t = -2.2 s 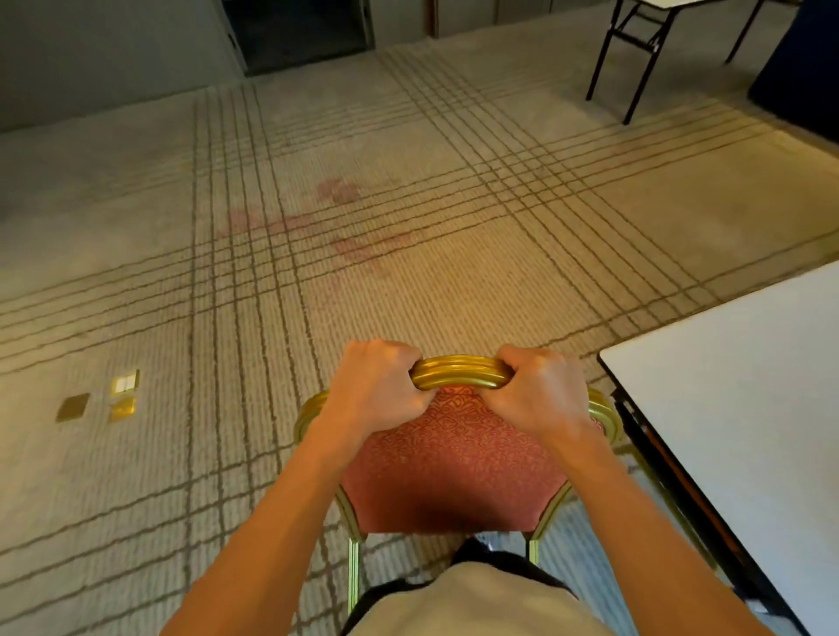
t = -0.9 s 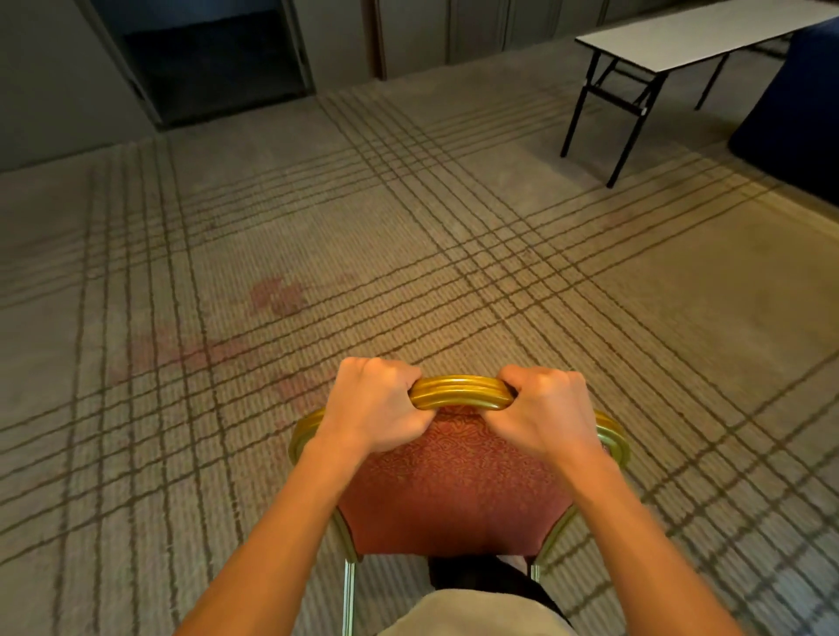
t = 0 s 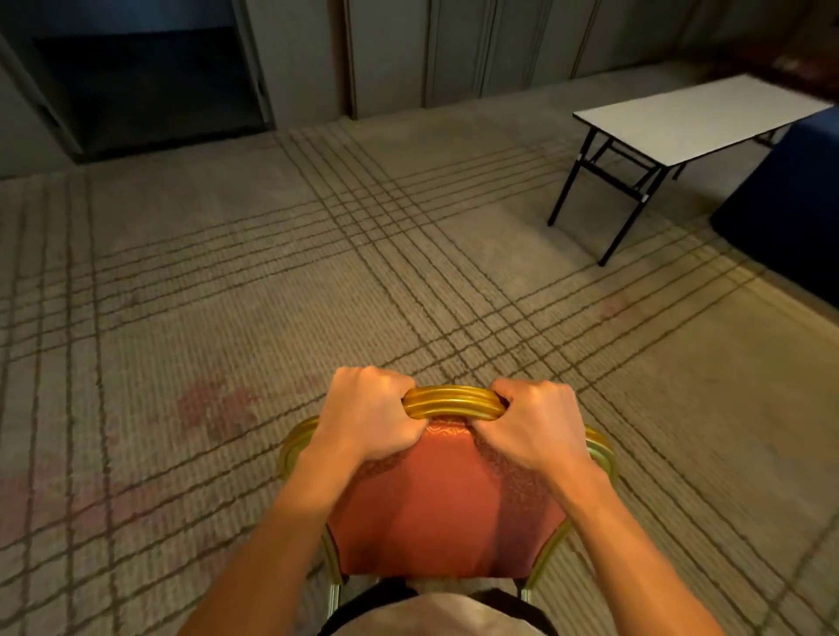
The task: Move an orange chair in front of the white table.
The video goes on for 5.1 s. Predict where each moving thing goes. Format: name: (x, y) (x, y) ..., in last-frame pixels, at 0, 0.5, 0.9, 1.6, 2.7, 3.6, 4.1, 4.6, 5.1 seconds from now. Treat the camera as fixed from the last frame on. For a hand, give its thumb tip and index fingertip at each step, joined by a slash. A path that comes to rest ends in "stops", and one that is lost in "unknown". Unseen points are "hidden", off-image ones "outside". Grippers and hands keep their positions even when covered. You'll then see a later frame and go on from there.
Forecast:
orange chair with gold frame: (446, 496) (434, 285) (439, 184) (429, 98) (473, 43) (527, 16) (554, 14) (588, 14) (619, 12)
left hand: (422, 412)/(392, 411) (427, 233)/(410, 237) (430, 150)/(414, 153) (429, 73)/(417, 75) (475, 28)/(467, 29) (532, 9)/(526, 6) (559, 8)/(554, 4) (595, 9)/(591, 4) (627, 8)/(623, 4)
right hand: (472, 407)/(508, 415) (454, 240)/(478, 247) (455, 149)/(471, 158) (447, 76)/(458, 81) (487, 33)/(494, 34) (542, 8)/(547, 11) (569, 8)/(573, 10) (603, 9)/(606, 12) (635, 9)/(638, 10)

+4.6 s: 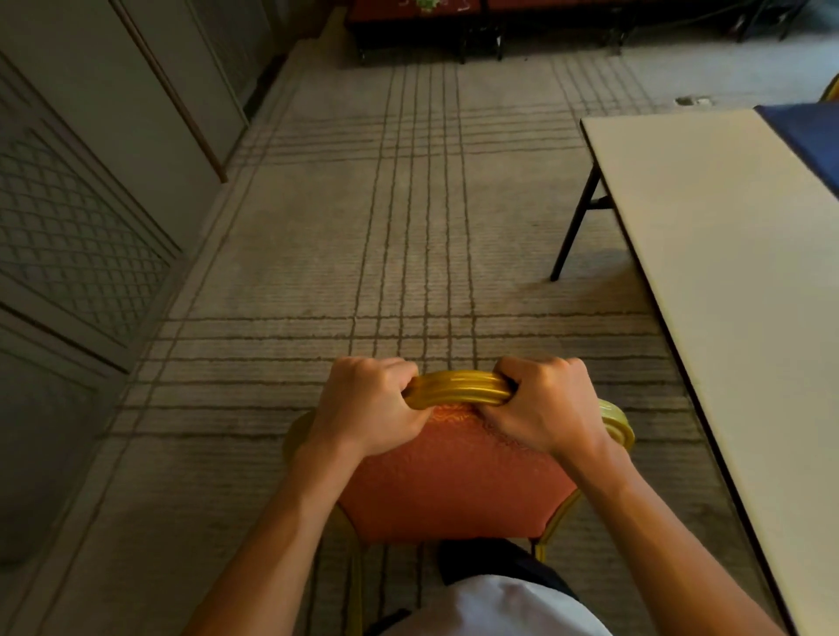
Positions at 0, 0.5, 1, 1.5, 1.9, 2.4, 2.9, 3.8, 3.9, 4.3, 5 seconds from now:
orange chair with gold frame: (455, 472) (461, 271) (474, 153) (532, 114) (572, 94) (594, 86) (613, 84) (610, 103) (607, 102) (582, 110) (521, 132)
left hand: (430, 391)/(402, 399) (449, 224)/(429, 222) (484, 124)/(467, 114) (550, 85)/(534, 78) (591, 80)/(581, 65) (620, 75)/(620, 55) (647, 65)/(646, 51) (637, 95)/(635, 82) (637, 91)/(633, 83) (609, 98)/(609, 93) (511, 127)/(518, 133)
right hand: (479, 385)/(510, 394) (487, 221)/(509, 227) (510, 122)/(525, 129) (570, 95)/(580, 105) (609, 80)/(617, 86) (632, 84)/(639, 88) (652, 94)/(658, 92) (650, 96)/(649, 107) (649, 94)/(648, 107) (619, 100)/(620, 113) (512, 131)/(523, 140)

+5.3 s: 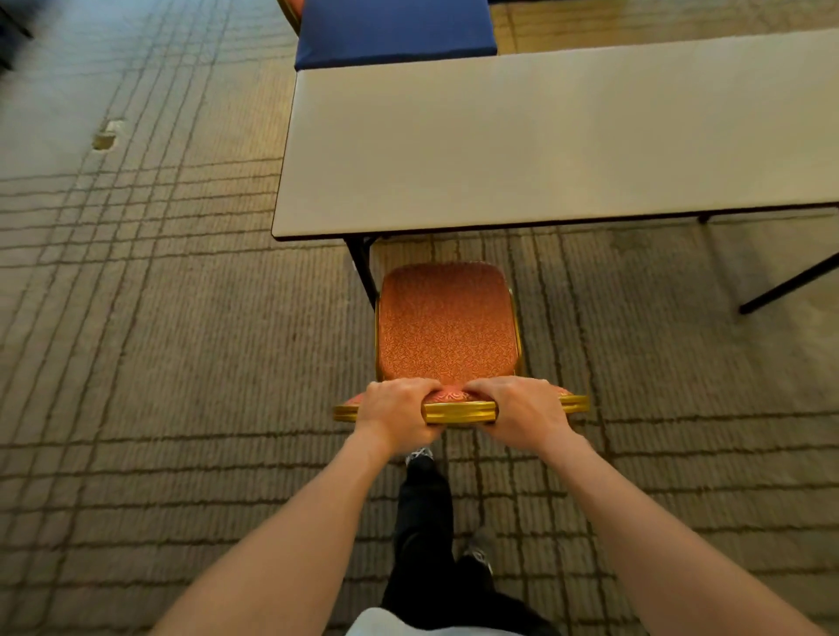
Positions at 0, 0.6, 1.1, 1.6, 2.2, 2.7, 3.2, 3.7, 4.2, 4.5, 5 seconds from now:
orange chair with gold frame: (450, 357) (457, 376) (462, 378) (454, 358) (444, 291) (439, 239) (441, 228) (438, 236) stops
left hand: (450, 416)/(446, 385) (441, 444)/(443, 417) (410, 426)/(424, 433) (414, 391)/(428, 394) (412, 315)/(421, 313) (405, 237)/(413, 237) (408, 209)/(414, 206) (399, 187)/(427, 215) (583, 169)/(598, 201) outside outside
right hand: (468, 410)/(460, 384) (482, 451)/(473, 422) (512, 429)/(486, 435) (495, 391)/(489, 396) (476, 313)/(469, 319) (464, 235)/(461, 240) (464, 208)/(460, 211) (483, 193)/(469, 213) (683, 204)/(643, 217) outside outside

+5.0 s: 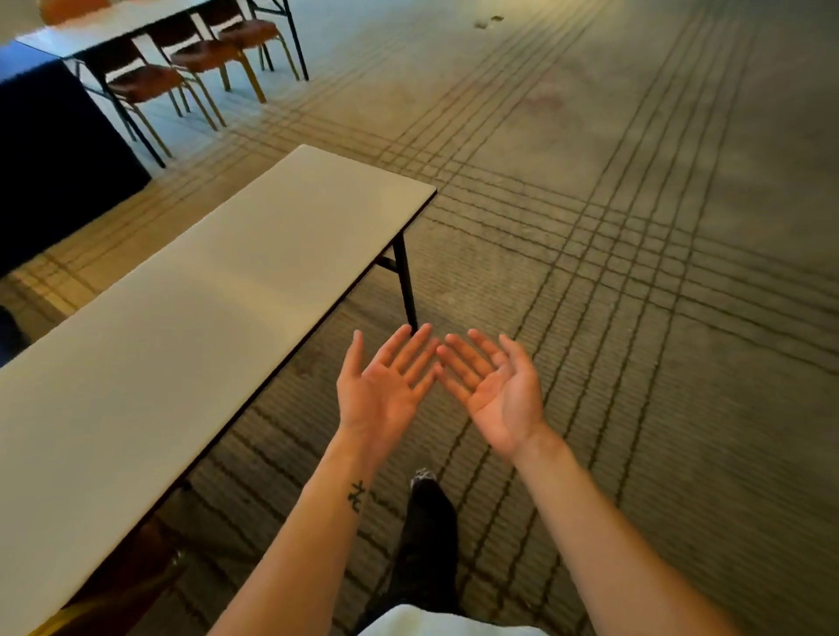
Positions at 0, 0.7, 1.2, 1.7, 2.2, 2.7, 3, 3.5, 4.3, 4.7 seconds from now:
left hand: (366, 333)/(413, 333) (483, 125)/(510, 141) (511, 38)/(531, 50) outside/(503, 3) outside outside outside outside outside outside
right hand: (496, 336)/(468, 338) (569, 133)/(548, 142) (583, 34)/(561, 46) outside/(524, 4) outside outside outside outside outside outside

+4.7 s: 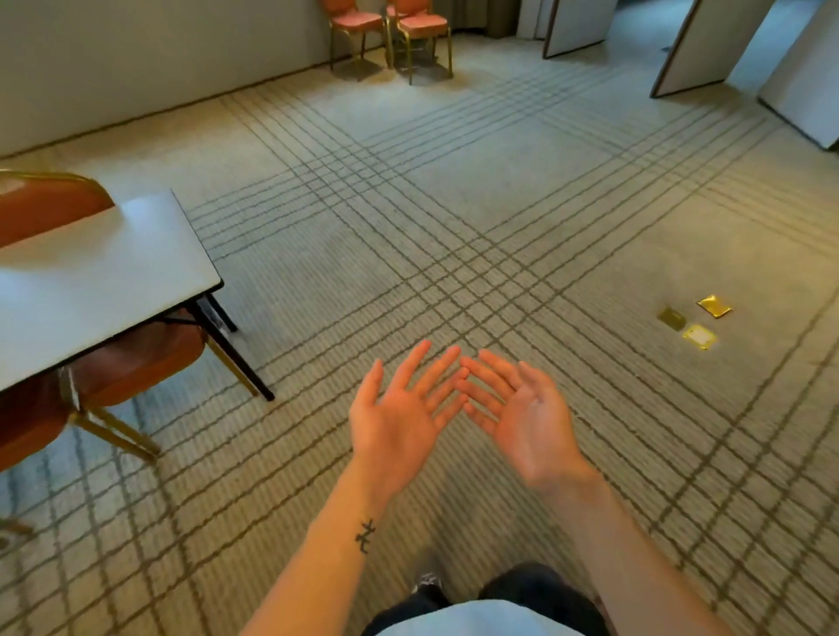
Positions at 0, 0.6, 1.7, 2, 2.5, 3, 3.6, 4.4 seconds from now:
left hand: (389, 361)/(433, 352) (439, 161)/(461, 169) (407, 35)/(422, 42) (402, 6)/(414, 13) outside outside outside outside
right hand: (517, 363)/(479, 357) (513, 160)/(490, 167) (457, 31)/(445, 39) (446, 6)/(434, 11) outside outside outside outside

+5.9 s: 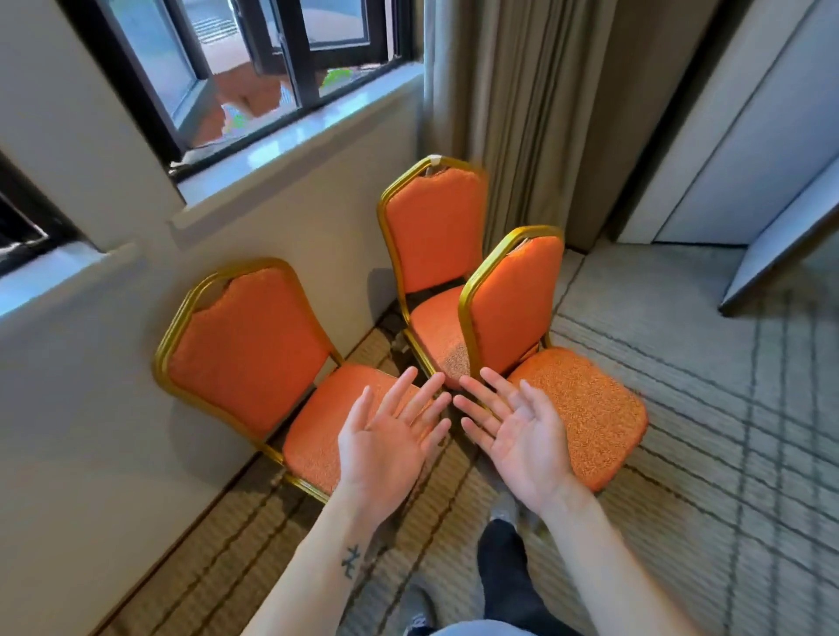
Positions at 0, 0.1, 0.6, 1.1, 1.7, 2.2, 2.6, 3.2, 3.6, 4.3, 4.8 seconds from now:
orange chair with gold frame: (540, 357) (540, 357) (540, 357) (540, 357) (540, 357) (560, 391) (596, 415) (652, 454) (673, 465) (684, 473) (685, 479)
left hand: (376, 385)/(418, 376) (394, 358)/(429, 352) (456, 254)/(480, 258) (476, 213)/(493, 224) (502, 210)/(515, 231) (555, 219)/(571, 249) (661, 235)/(669, 275) (838, 314)/(836, 351) outside outside outside
right hand: (521, 382)/(483, 374) (528, 356)/(494, 350) (546, 247)/(520, 248) (534, 230)/(514, 232) (538, 235)/(521, 239) (610, 256)/(583, 252) (726, 308)/(686, 292) outside outside outside outside

